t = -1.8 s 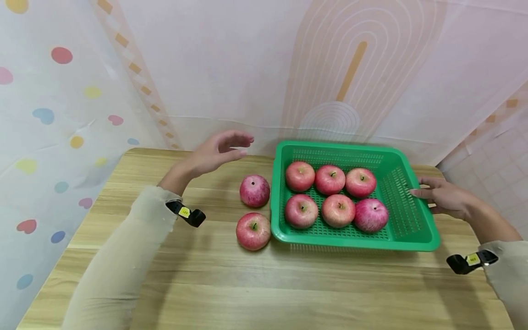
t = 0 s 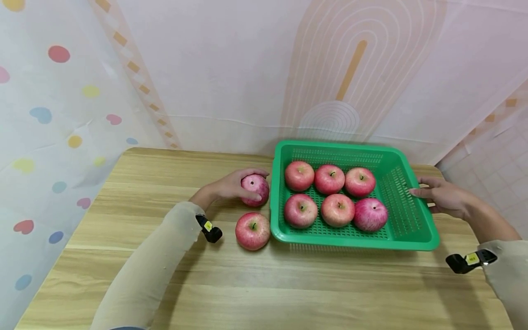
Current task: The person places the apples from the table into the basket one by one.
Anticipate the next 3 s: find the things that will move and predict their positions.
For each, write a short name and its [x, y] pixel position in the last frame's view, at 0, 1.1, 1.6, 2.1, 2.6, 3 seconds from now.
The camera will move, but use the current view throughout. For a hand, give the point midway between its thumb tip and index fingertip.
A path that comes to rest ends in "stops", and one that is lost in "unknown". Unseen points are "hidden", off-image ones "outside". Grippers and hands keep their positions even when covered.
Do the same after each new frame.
magenta streaked apple: [254, 191] [252, 187] [248, 182] [241, 173] [242, 162] [253, 154]
left hand: [252, 186] [250, 182] [247, 177] [240, 168] [242, 159] [254, 150]

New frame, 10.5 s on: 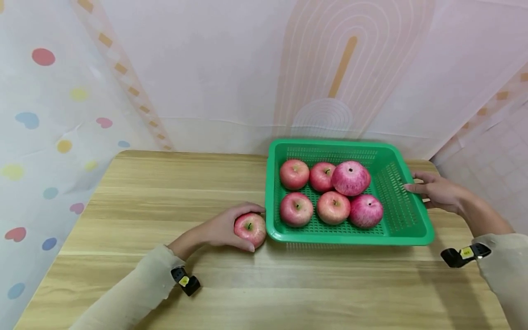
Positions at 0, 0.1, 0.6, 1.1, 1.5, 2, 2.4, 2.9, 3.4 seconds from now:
red apple: [249, 230] [249, 230] [250, 230] [246, 230] [240, 224] [233, 211] [229, 202] [230, 186] [242, 168]
left hand: [249, 229] [249, 231] [251, 232] [247, 231] [240, 223] [234, 212] [231, 202] [232, 184] [245, 167]

